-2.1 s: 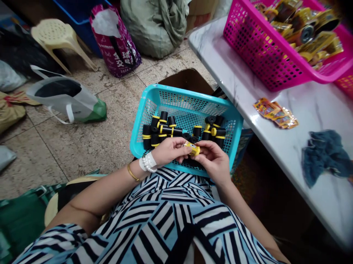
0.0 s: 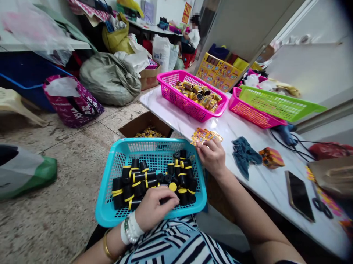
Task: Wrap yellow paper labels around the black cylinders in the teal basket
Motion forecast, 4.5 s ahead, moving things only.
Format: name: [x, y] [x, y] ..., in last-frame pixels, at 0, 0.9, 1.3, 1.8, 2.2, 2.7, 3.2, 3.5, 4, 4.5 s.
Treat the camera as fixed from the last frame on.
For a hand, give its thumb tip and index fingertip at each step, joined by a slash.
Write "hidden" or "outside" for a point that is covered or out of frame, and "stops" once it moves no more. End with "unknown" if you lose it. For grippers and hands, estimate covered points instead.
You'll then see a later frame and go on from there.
yellow paper label: hidden [161, 181] [158, 187] [154, 190] [144, 190] [146, 183] [147, 183] [147, 181] [155, 184] [163, 175]
black cylinder with yellow cap: hidden hidden hidden hidden hidden hidden [175, 175] [174, 177] [163, 182] [227, 149]
left hand: [177, 198]/[178, 203] [146, 179]/[146, 181] [146, 187]/[151, 190] [152, 192]/[152, 194] [144, 187]/[144, 186] [144, 183]/[144, 184] [144, 182]/[145, 183] [144, 180]/[145, 182] [160, 180]/[163, 182] [164, 171]/[163, 174]
right hand: [197, 149]/[195, 146] [162, 182]/[168, 192] [165, 185]/[166, 201] [154, 196]/[159, 205] [166, 182]/[165, 175] [175, 179]/[169, 171] [177, 184]/[172, 178] [173, 179]/[174, 170] [162, 189]/[165, 178] [225, 152]/[232, 146]

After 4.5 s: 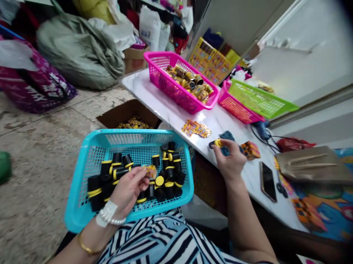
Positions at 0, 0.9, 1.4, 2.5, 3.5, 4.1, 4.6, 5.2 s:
yellow paper label: [150, 172] [151, 172] [152, 172] [143, 174] [145, 174] [144, 174] [149, 176] [145, 189]
black cylinder with yellow cap: [216, 144] [217, 142] [236, 155] [159, 178] [158, 173] [156, 174] [160, 177] [152, 188]
left hand: [150, 168]/[150, 170] [150, 170]/[148, 171] [152, 171]/[150, 171] [144, 171]/[142, 173] [141, 171]/[142, 174] [140, 172]/[141, 175] [143, 177]/[146, 171] [146, 183]/[151, 182]
right hand: [214, 146]/[221, 141] [211, 145]/[219, 141] [229, 156]/[238, 151] [157, 184]/[157, 167] [158, 176]/[161, 168] [154, 180]/[157, 170] [158, 184]/[161, 173] [155, 196]/[151, 184]

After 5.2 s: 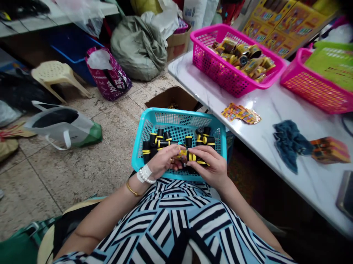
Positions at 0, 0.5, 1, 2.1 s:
yellow paper label: [183, 155] [180, 167] [182, 162] [176, 163]
black cylinder with yellow cap: [188, 155] [184, 168] [185, 162] [177, 162]
left hand: [185, 150]/[187, 153] [189, 175]/[188, 163] [188, 169]/[186, 159] [173, 157]/[175, 163]
right hand: [190, 163]/[189, 151] [186, 177]/[190, 169] [185, 171]/[190, 163] [178, 168]/[180, 160]

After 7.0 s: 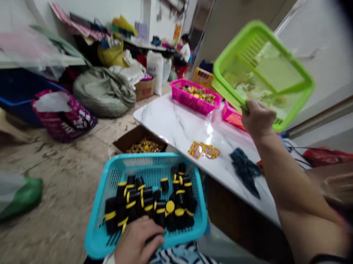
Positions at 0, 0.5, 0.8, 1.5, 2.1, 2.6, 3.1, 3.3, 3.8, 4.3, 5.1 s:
green plastic basket: [262, 73] [177, 112] [173, 111] [242, 51] [257, 109] [250, 115] stops
left hand: [165, 242]/[164, 242] [163, 255]/[166, 246] [160, 250]/[163, 238] [187, 186]/[189, 192] unknown
right hand: [240, 110]/[241, 109] [179, 125]/[180, 125] [175, 123]/[174, 123] [238, 89]/[232, 91] [247, 107]/[251, 108] [187, 226]/[185, 220] [162, 194]/[164, 190] [189, 157]/[188, 152] [193, 156]/[192, 156] [193, 153]/[192, 154] [160, 208]/[163, 207]

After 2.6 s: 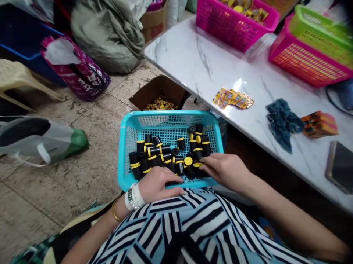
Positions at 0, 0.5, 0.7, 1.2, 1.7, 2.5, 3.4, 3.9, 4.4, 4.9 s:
yellow paper label: hidden hidden hidden hidden hidden [181, 146] [204, 159] [204, 159] [197, 149] [179, 158]
left hand: [188, 190]/[189, 182] [178, 184]/[181, 177] [180, 178]/[184, 172] [189, 150]/[191, 156] [178, 143]/[181, 150] [177, 145]/[176, 148] [176, 144]/[173, 148] [188, 156]/[186, 159] [184, 150]/[185, 160] [178, 155]/[176, 160]
right hand: [202, 164]/[201, 161] [179, 139]/[181, 137] [213, 101]/[212, 97] [218, 101]/[216, 103] [217, 98]/[216, 101] [178, 148]/[181, 148] [234, 129]/[230, 124] [270, 126]/[290, 116] [201, 157]/[197, 157] [181, 156]/[181, 157]

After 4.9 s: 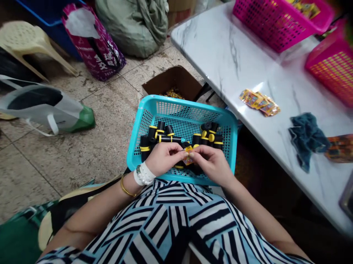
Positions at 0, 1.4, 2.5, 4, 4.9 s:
yellow paper label: [189, 155] [182, 151] [180, 154] [184, 144] [182, 147]
black cylinder with yellow cap: hidden hidden hidden [197, 145] [191, 151]
left hand: [189, 152]/[184, 157] [173, 150]/[174, 149] [180, 151]/[176, 151] [179, 139]/[179, 141] [188, 145]/[187, 144]
right hand: [192, 153]/[191, 154] [189, 152]/[186, 156] [203, 125]/[204, 125] [193, 151]/[200, 140] [190, 155]/[189, 146]

